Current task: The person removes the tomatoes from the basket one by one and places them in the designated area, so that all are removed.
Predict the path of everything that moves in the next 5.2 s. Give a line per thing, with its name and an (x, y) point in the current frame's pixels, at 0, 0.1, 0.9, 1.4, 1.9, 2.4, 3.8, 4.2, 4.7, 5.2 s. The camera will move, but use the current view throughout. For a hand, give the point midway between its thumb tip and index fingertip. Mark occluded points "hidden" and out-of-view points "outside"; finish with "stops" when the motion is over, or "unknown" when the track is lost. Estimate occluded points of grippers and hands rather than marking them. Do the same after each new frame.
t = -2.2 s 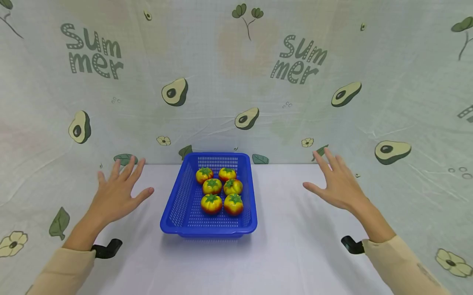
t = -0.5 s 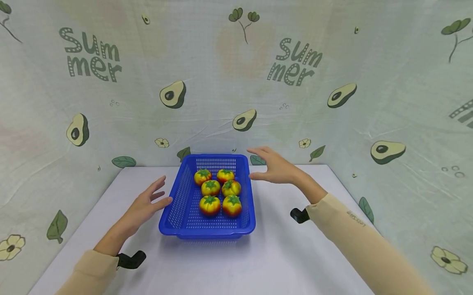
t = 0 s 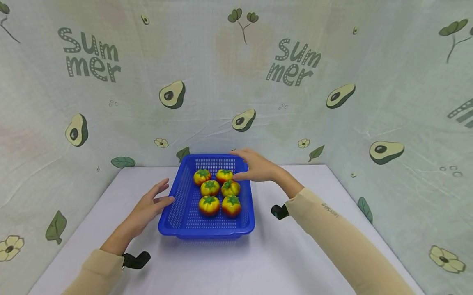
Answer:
right hand: (232, 166) (229, 167) (216, 174) (208, 177) (203, 185) (201, 195) (201, 207) (201, 208) (200, 210) (203, 203)

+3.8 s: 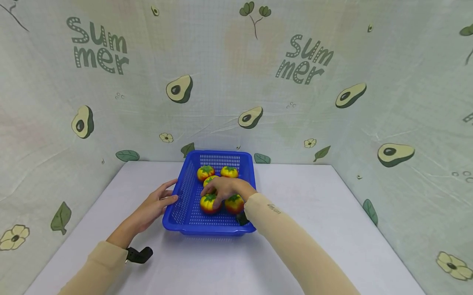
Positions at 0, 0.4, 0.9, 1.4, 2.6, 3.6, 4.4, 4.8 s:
yellow-red tomato: (211, 204) (211, 205) (210, 204) (213, 198) (257, 167) (276, 173) (273, 183) (272, 186)
right hand: (206, 204) (206, 205) (205, 206) (209, 200) (255, 168) (275, 174) (272, 184) (271, 186)

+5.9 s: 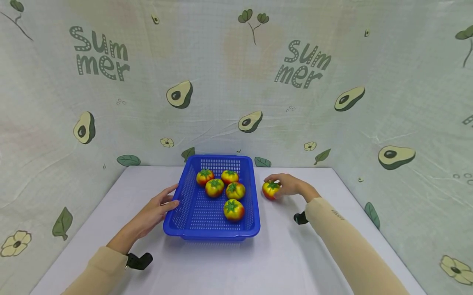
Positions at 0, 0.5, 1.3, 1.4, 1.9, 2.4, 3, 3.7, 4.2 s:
right hand: (271, 190) (272, 184) (254, 169) (250, 168) (229, 168) (214, 176) (211, 184) (209, 189) (208, 193)

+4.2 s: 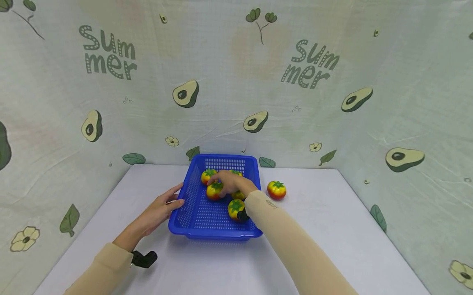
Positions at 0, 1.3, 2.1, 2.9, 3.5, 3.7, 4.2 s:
yellow-red tomato: (216, 192) (235, 174) (272, 168) (300, 175) (303, 184) (302, 186) (301, 189)
right hand: (213, 192) (232, 175) (272, 169) (301, 176) (303, 185) (302, 187) (301, 191)

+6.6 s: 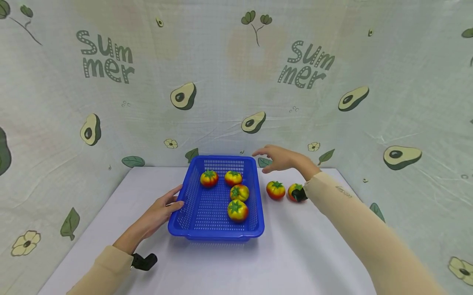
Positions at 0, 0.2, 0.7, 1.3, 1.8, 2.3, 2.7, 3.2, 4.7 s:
yellow-red tomato: (209, 179) (209, 179) (209, 179) (209, 179) (209, 179) (208, 179) (207, 182) (206, 185) (264, 171)
right hand: (259, 165) (250, 163) (226, 165) (213, 172) (207, 178) (206, 181) (205, 184) (204, 186) (264, 173)

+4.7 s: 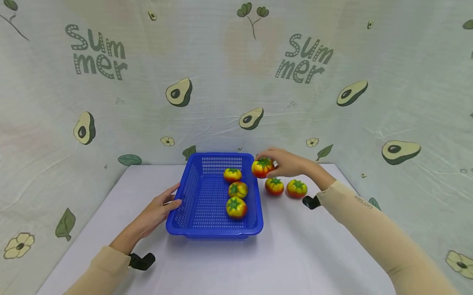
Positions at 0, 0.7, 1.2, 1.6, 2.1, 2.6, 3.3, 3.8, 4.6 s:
yellow-red tomato: (262, 168) (302, 173) (322, 177) (325, 183) (323, 188) stops
right hand: (263, 170) (303, 176) (323, 179) (327, 184) (325, 189) (324, 190) (324, 188) (322, 183) (295, 158)

